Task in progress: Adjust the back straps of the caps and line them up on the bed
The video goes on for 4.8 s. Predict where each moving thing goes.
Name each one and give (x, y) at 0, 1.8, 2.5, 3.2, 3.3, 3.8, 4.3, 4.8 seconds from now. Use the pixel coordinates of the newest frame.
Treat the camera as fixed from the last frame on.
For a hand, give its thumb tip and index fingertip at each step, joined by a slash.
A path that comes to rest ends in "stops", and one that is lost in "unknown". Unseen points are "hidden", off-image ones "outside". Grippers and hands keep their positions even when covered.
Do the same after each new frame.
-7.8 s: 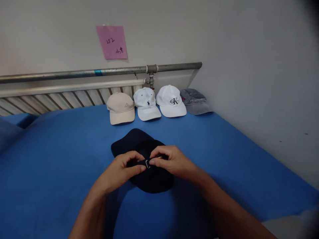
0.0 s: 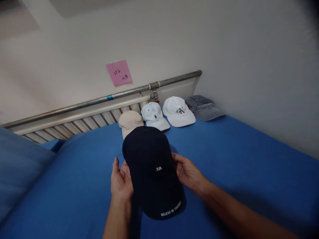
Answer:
dark navy baseball cap: (152, 169) (159, 177) (156, 183) (161, 186) (160, 187) (159, 186) (164, 173) (165, 173)
left hand: (121, 158)/(130, 152) (119, 166)/(129, 163) (118, 159)/(134, 155) (137, 160)/(140, 160) (136, 160)/(139, 159) (137, 163)/(138, 161) (138, 157)/(144, 154) (142, 159)/(148, 156)
right hand: (170, 157)/(169, 153) (172, 150)/(172, 157) (167, 153)/(170, 157) (172, 148)/(171, 151) (172, 151)/(171, 153) (172, 149)/(167, 154) (177, 145)/(176, 146) (175, 147)/(175, 147)

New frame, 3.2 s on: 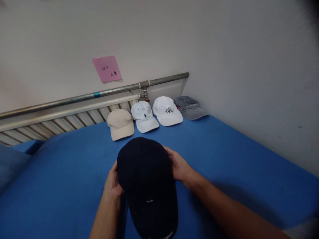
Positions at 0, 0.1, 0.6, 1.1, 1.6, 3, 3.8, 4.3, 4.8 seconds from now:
dark navy baseball cap: (148, 185) (147, 185) (146, 185) (151, 172) (152, 171) (146, 172) (152, 174) (160, 180) (154, 177)
left hand: (124, 160)/(127, 160) (123, 159)/(127, 159) (125, 162)/(125, 161) (126, 157)/(132, 154) (129, 159)/(135, 155) (122, 159)/(125, 153) (130, 163)/(129, 156) (135, 161)/(139, 156) unknown
right hand: (160, 147)/(158, 150) (159, 149)/(158, 151) (160, 148)/(154, 152) (164, 144)/(163, 145) (163, 145)/(162, 146) (165, 140)/(158, 143) unknown

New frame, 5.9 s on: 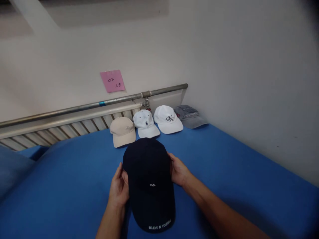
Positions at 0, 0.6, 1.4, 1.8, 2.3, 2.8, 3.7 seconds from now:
dark navy baseball cap: (150, 182) (151, 180) (145, 172) (90, 155) (91, 138) (98, 134) (97, 138)
left hand: (124, 165)/(128, 160) (128, 165)/(133, 161) (133, 194)/(131, 182) (79, 181)/(75, 173) (86, 152)/(84, 147) (93, 144)/(92, 141) (92, 151)/(87, 151)
right hand: (163, 152)/(159, 155) (164, 152)/(161, 153) (164, 151)/(162, 152) (129, 167)/(128, 168) (119, 178)/(118, 179) (120, 180)/(118, 181) (120, 181)/(117, 181)

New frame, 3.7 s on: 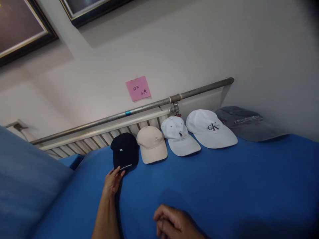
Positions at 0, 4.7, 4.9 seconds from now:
left hand: (120, 167)/(115, 167) (239, 220)/(220, 205) (199, 191)/(187, 184)
right hand: (158, 223)/(154, 223) (201, 206)/(200, 208) (209, 201)/(204, 197)

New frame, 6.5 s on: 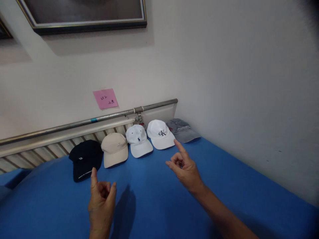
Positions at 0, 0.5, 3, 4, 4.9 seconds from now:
grey denim baseball cap: (183, 130) (183, 130) (141, 181) (135, 188) (138, 193)
left hand: (117, 180)/(91, 169) (121, 181)/(97, 168) (124, 198)/(123, 187) (124, 195)/(124, 190) (135, 211)/(140, 204)
right hand: (168, 160)/(173, 139) (167, 161)/(172, 140) (164, 164)/(162, 165) (149, 195)/(140, 186) (155, 192)/(149, 195)

